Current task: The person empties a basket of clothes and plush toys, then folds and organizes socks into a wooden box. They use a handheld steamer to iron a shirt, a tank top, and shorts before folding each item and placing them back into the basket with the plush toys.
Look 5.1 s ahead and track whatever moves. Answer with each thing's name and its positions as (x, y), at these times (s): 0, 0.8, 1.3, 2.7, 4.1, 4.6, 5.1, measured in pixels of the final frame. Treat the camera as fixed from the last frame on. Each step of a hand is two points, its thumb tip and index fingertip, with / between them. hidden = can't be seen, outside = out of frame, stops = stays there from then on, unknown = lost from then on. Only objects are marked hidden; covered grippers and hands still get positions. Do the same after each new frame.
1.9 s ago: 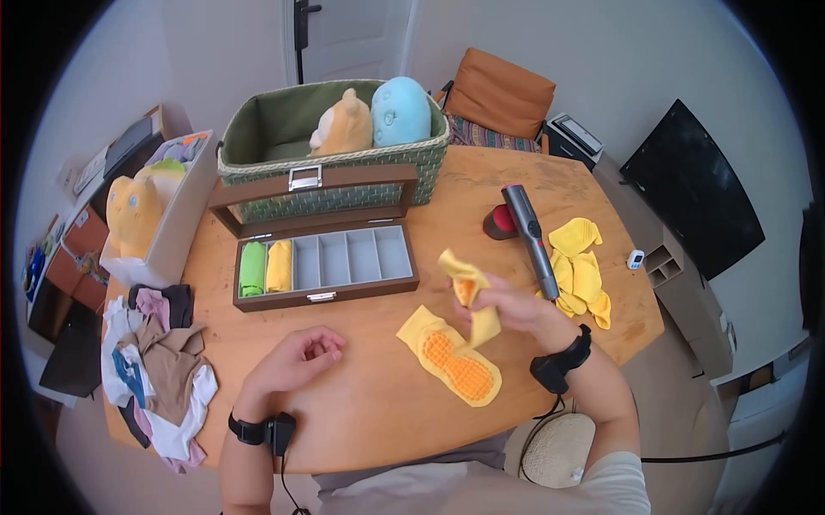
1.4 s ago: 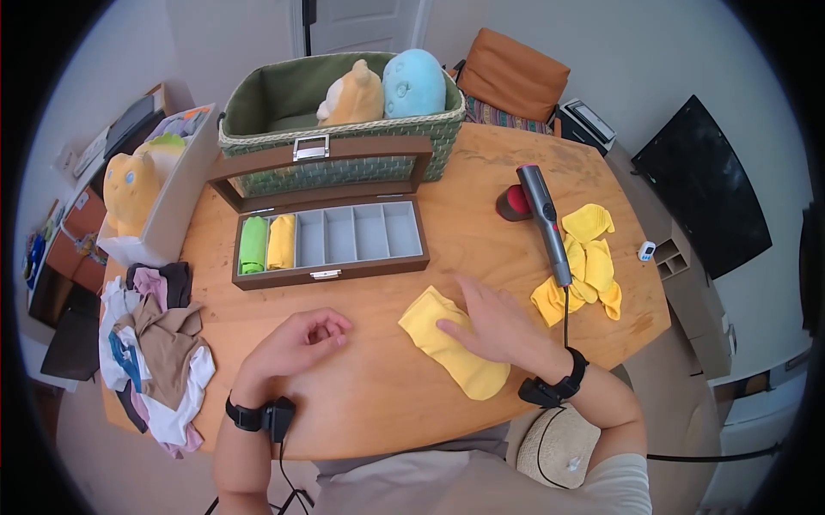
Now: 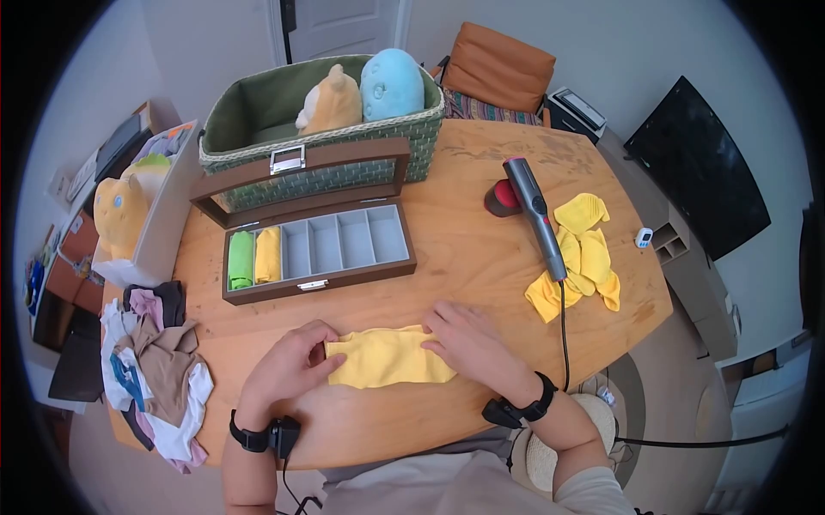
gray and red handheld steamer: (531, 211) (525, 198) (531, 205) (346, 340) (543, 313) (551, 310) (407, 352)
yellow sock with orange grip sole: (391, 358) (382, 354) (364, 356) (290, 366) (421, 345) (427, 349) (386, 351)
left hand: (341, 360)/(337, 345) (333, 357)/(328, 346) (320, 352)/(311, 347) (294, 336)/(297, 352) (376, 346)/(362, 339) (333, 371)/(343, 363) (324, 375)/(322, 365)
right hand: (429, 342)/(433, 327) (532, 239)/(554, 221) (546, 265)/(548, 241) (409, 367)/(391, 337) (533, 377)/(528, 349) (537, 372)/(532, 345) (473, 380)/(458, 352)

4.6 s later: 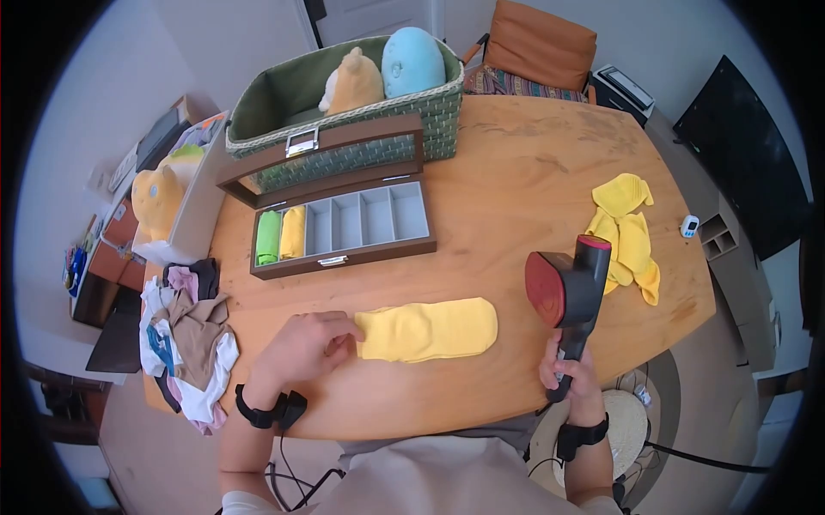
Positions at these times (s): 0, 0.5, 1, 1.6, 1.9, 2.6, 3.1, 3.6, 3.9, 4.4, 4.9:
gray and red handheld steamer: (576, 299) (417, 331) (396, 328) (486, 321) (521, 317) (576, 202) (571, 204) (574, 215) stops
yellow sock with orange grip sole: (425, 330) (383, 328) (383, 328) (383, 328) (383, 328) (383, 328) (383, 328) (390, 325) (386, 325) (398, 339) (395, 336)
left hand: (344, 345)/(354, 338) (337, 348)/(336, 339) (332, 345)/(331, 338) (348, 366)/(364, 338) (346, 364)/(363, 337) (346, 365)/(363, 339) (347, 366)/(362, 340) (349, 362)/(359, 326) (341, 355)/(351, 330) (344, 367)/(346, 362) (351, 375)/(345, 362)
right hand: (556, 365)/(555, 335) (482, 366)/(471, 336) (461, 357)/(447, 330) (539, 364)/(529, 338) (566, 364)/(559, 340) (579, 250)/(585, 238) (565, 252)/(586, 231) (483, 356)/(466, 322) (473, 340)/(462, 320) (467, 337)/(464, 323) (474, 345)/(482, 322)

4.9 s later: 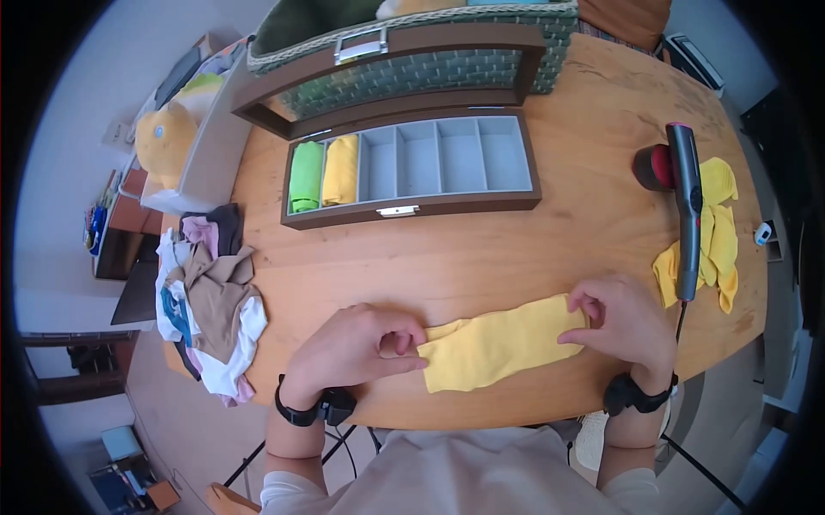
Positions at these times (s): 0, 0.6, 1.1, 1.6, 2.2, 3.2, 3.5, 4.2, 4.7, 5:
yellow sock with orange grip sole: (500, 342) (518, 346) (526, 349) (530, 353) (491, 340) (480, 333) (486, 334) (488, 338) (487, 329) (489, 320)
left hand: (415, 366)/(407, 347) (416, 362)/(413, 348) (419, 362)/(422, 348) (458, 320)/(460, 289) (479, 271)/(474, 259) (471, 239)/(475, 243) (480, 244)/(483, 251) (481, 256)/(484, 248) (473, 272)/(480, 252) (483, 264)/(489, 248)
right hand: (568, 339)/(582, 312) (573, 330)/(582, 314) (570, 325)/(579, 304) (535, 272)/(540, 257) (523, 270)/(530, 258) (517, 264)/(519, 253) (521, 266)/(523, 258) (518, 265)/(519, 256) (514, 272)/(514, 257) (524, 265)/(518, 253)

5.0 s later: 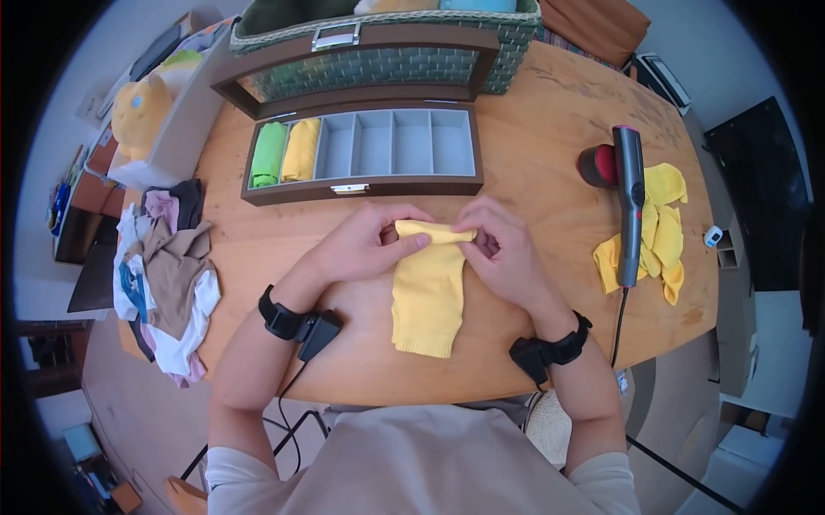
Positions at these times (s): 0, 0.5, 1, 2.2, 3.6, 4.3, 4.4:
yellow sock with orange grip sole: (429, 283) (429, 283) (432, 278) (436, 260) (438, 244) (430, 243) (426, 245)
left hand: (426, 240)/(433, 227) (422, 240)/(438, 225) (424, 247)/(440, 221) (424, 241)/(439, 217) (431, 254)/(440, 223) (432, 270)/(443, 225) (432, 272)/(444, 233)
right hand: (465, 243)/(460, 231) (462, 241)/(454, 226) (449, 242)/(457, 229) (455, 237)/(465, 220) (460, 253)/(462, 228) (456, 261)/(445, 229) (460, 261)/(445, 233)

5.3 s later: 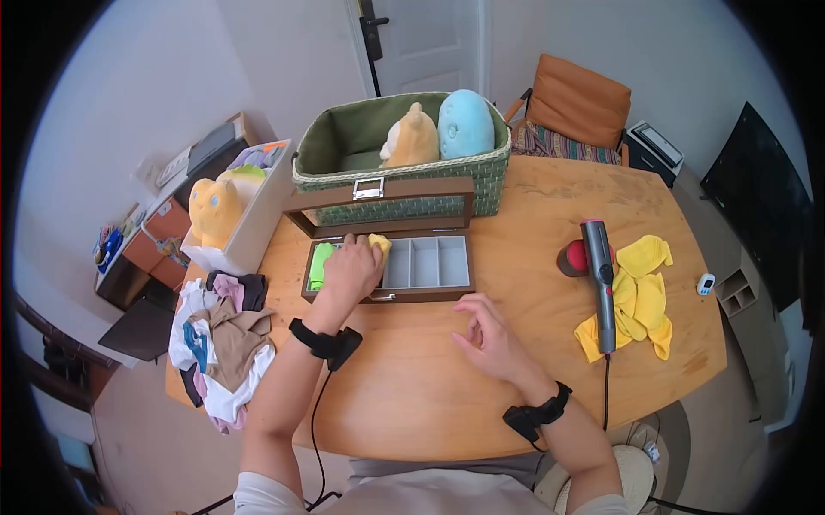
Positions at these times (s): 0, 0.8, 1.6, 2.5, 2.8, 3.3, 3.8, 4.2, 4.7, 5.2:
yellow sock with orange grip sole: (379, 248) (379, 255) (376, 261) stops
left hand: (378, 242)/(362, 237) (383, 263)/(370, 243) (372, 260)/(365, 243) (370, 253)/(361, 247) (368, 252)/(364, 254) (370, 277)/(362, 248) (376, 331)/(370, 300) (387, 368)/(396, 352) (387, 373)/(393, 359) (388, 372)/(394, 359)
right hand: (454, 338)/(457, 311) (453, 335)/(455, 315) (452, 337)/(454, 319) (452, 341)/(454, 326) (453, 341)/(455, 327) (450, 337)/(452, 330) (468, 357)/(469, 343) (496, 362)/(503, 361) (647, 295)/(659, 277) (647, 297)/(650, 271)

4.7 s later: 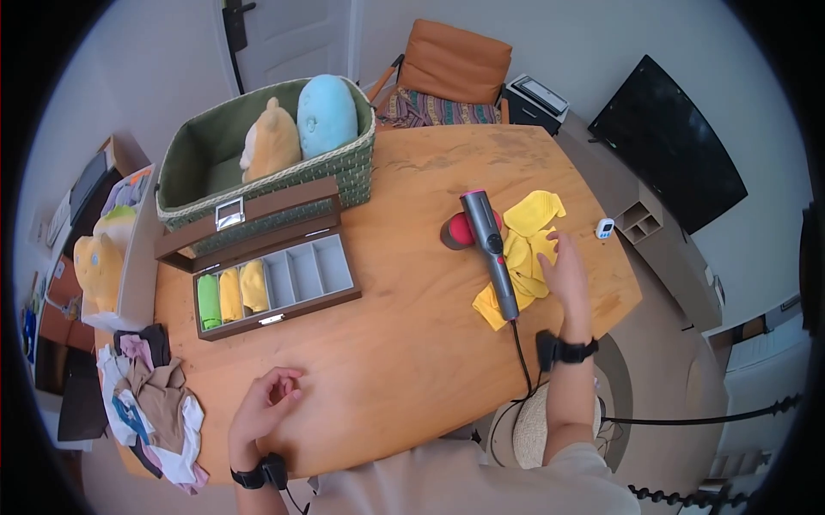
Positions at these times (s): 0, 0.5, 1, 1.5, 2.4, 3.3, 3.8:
yellow sock with logo: (534, 212) (534, 212) (534, 212) (537, 219) (580, 163) (418, 332) (387, 377)
right hand: (544, 255)/(554, 236) (544, 254)/(543, 228) (555, 222)/(549, 203) (561, 230)/(559, 224) (594, 168)/(597, 166) (439, 301)/(456, 297) (396, 372)/(404, 358)

